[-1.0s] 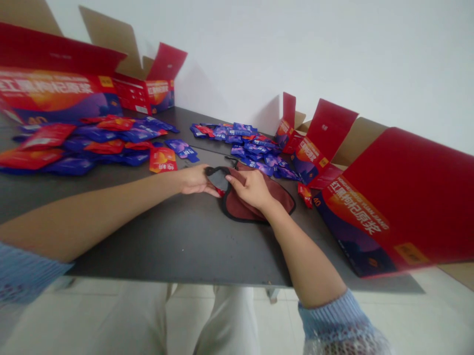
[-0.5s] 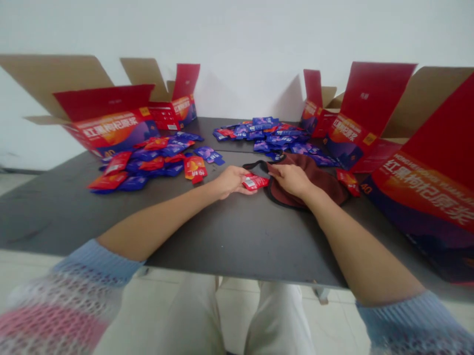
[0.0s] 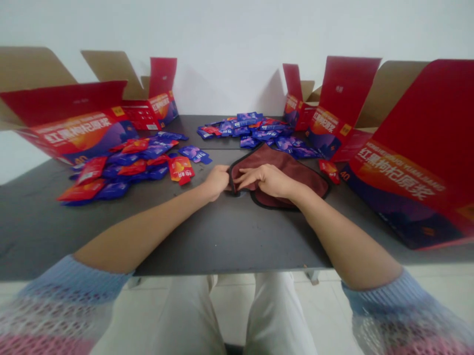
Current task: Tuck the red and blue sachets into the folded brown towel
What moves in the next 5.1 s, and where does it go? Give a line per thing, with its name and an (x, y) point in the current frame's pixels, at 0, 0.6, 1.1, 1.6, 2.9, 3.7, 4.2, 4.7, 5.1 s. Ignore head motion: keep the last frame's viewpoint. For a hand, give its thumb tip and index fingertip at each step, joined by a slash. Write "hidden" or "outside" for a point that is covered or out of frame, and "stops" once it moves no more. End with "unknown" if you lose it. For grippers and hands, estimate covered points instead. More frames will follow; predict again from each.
brown towel with black trim: (281, 177) (292, 173) (280, 169) (288, 166) (291, 171) (284, 178) (286, 177) (281, 178) (277, 179)
red sachet: (243, 177) (243, 176) (237, 184) (243, 177) (243, 178) (239, 181) (237, 183) (245, 177) (235, 184)
right hand: (254, 183)/(235, 189) (271, 169)/(259, 172) (253, 176)/(235, 174) (265, 172)/(247, 165) (264, 167)/(251, 168) (251, 175)/(238, 182) (260, 174)/(247, 184) unknown

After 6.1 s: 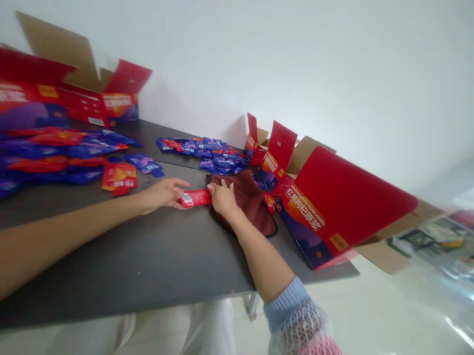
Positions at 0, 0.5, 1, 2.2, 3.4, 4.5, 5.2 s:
brown towel with black trim: (243, 200) (224, 207) (231, 203) (220, 204) (236, 201) (221, 202) (234, 200)
red sachet: (195, 199) (179, 204) (182, 199) hidden (189, 196) hidden (187, 197)
left hand: (190, 196)/(191, 186) (184, 194)/(191, 190) (181, 195)/(189, 189) (180, 185)/(190, 184) (185, 205)/(194, 189) (179, 205)/(198, 189) (182, 202)/(193, 192)
right hand: (208, 187)/(206, 186) (179, 192)/(176, 184) (202, 180)/(205, 167) (188, 186)/(186, 198) (215, 177)/(222, 196) (192, 199)/(188, 205) (215, 184)/(223, 196)

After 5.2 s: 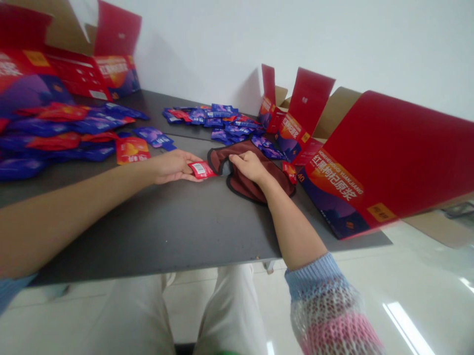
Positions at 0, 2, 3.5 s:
brown towel with black trim: (252, 172) hidden (241, 172)
left hand: (198, 175)/(208, 164) (201, 172)/(207, 161) (195, 175)/(200, 153)

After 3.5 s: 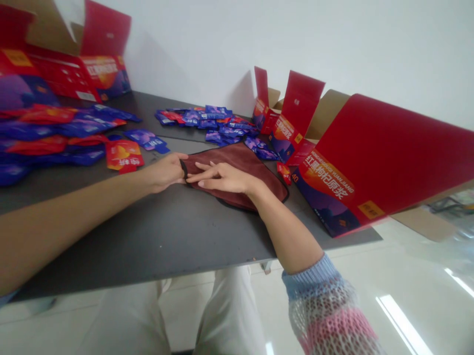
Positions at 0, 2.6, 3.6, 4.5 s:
brown towel with black trim: (236, 175) (226, 175) (228, 173) (217, 179)
left hand: (190, 178)/(194, 155) (194, 194)/(198, 194) (199, 202)/(201, 203) (197, 207)/(200, 207)
right hand: (198, 185)/(187, 186) (193, 170)/(191, 174) (203, 173)/(200, 162) (195, 190)/(196, 199)

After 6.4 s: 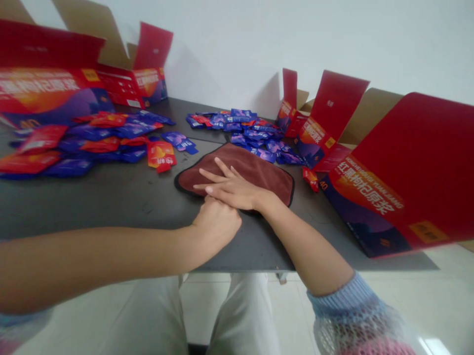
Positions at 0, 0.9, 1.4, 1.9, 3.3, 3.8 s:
brown towel with black trim: (237, 177) (241, 176) (239, 176) (247, 174) (235, 176) (243, 170)
left hand: (225, 213)/(225, 215) (223, 212)/(224, 208) (224, 211)/(225, 207) (225, 211)/(228, 204) (222, 212)/(224, 207) (227, 210)/(222, 206)
right hand: (206, 192)/(195, 189) (212, 188)/(202, 180) (223, 187)/(213, 198) (223, 174)/(218, 173) (207, 189)/(193, 192) (207, 184)/(203, 167)

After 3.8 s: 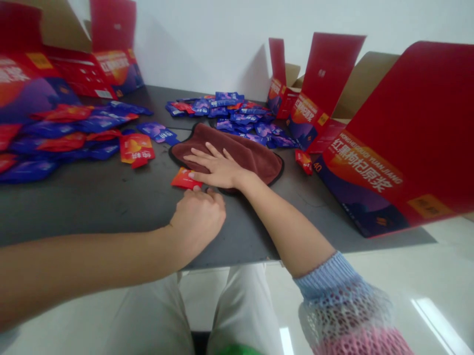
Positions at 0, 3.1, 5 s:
brown towel with black trim: (228, 157) (230, 169) (259, 156)
right hand: (189, 175)/(184, 157) (188, 176)/(188, 162) (262, 118)/(261, 139)

